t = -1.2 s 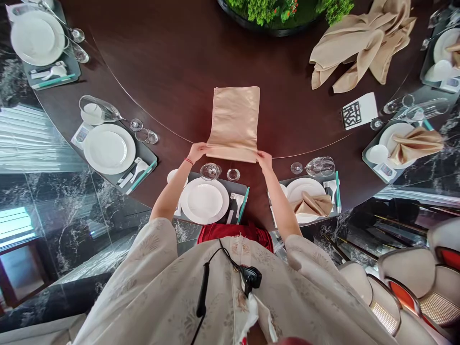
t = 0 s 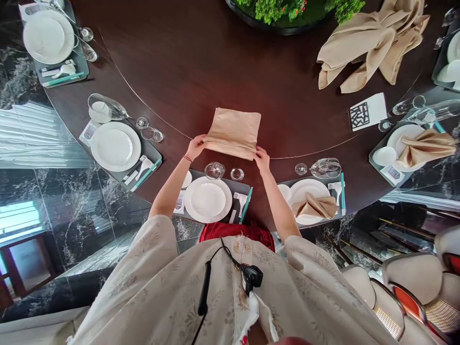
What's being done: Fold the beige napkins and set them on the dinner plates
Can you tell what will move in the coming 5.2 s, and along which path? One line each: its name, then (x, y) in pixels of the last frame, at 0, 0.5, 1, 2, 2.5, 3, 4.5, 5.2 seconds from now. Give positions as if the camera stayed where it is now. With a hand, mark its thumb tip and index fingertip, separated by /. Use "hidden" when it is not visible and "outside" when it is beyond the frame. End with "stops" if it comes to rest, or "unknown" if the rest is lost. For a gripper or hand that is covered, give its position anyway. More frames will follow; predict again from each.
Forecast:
beige cloth napkin: (233, 133) (231, 143) (228, 147) (256, 144) (245, 133) (238, 138) (250, 136) (242, 187)
left hand: (210, 144)/(206, 143) (212, 142)/(208, 143) (214, 148)/(209, 152) (242, 140)/(244, 143) (231, 128)/(231, 131) (233, 134)/(230, 127) (244, 132)/(244, 127) (233, 197)/(230, 195)

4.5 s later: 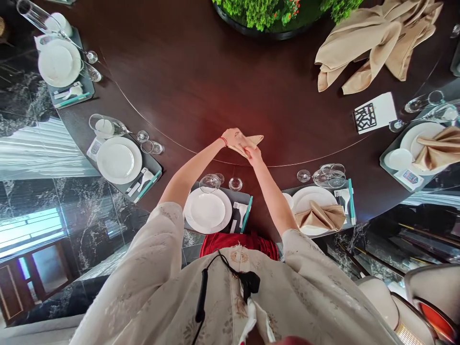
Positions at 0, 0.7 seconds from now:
beige cloth napkin: (247, 144) (238, 199)
left hand: (241, 141)/(241, 135) (228, 211)/(226, 209)

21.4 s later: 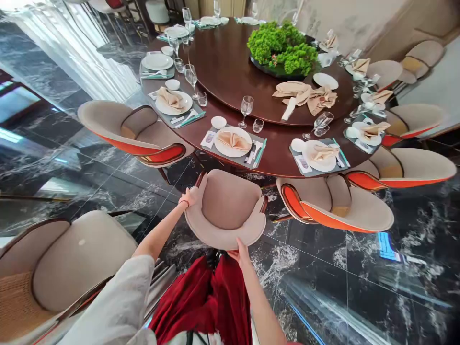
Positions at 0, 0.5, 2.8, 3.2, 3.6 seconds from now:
beige padded chair with orange back: (227, 206) (217, 193) (188, 161) (188, 161) hidden
round dark wooden turntable: (273, 77) (273, 77) (273, 77) (273, 77) (233, 33)
left hand: (198, 201)/(189, 190) (186, 192)/(182, 189) (88, 53)/(87, 52) (126, 44)/(128, 48) (175, 38)/(177, 43)
right hand: (235, 236)/(237, 238) (223, 219)/(218, 222) (167, 57)/(171, 61) (190, 62)/(193, 64) (191, 66)/(190, 65)

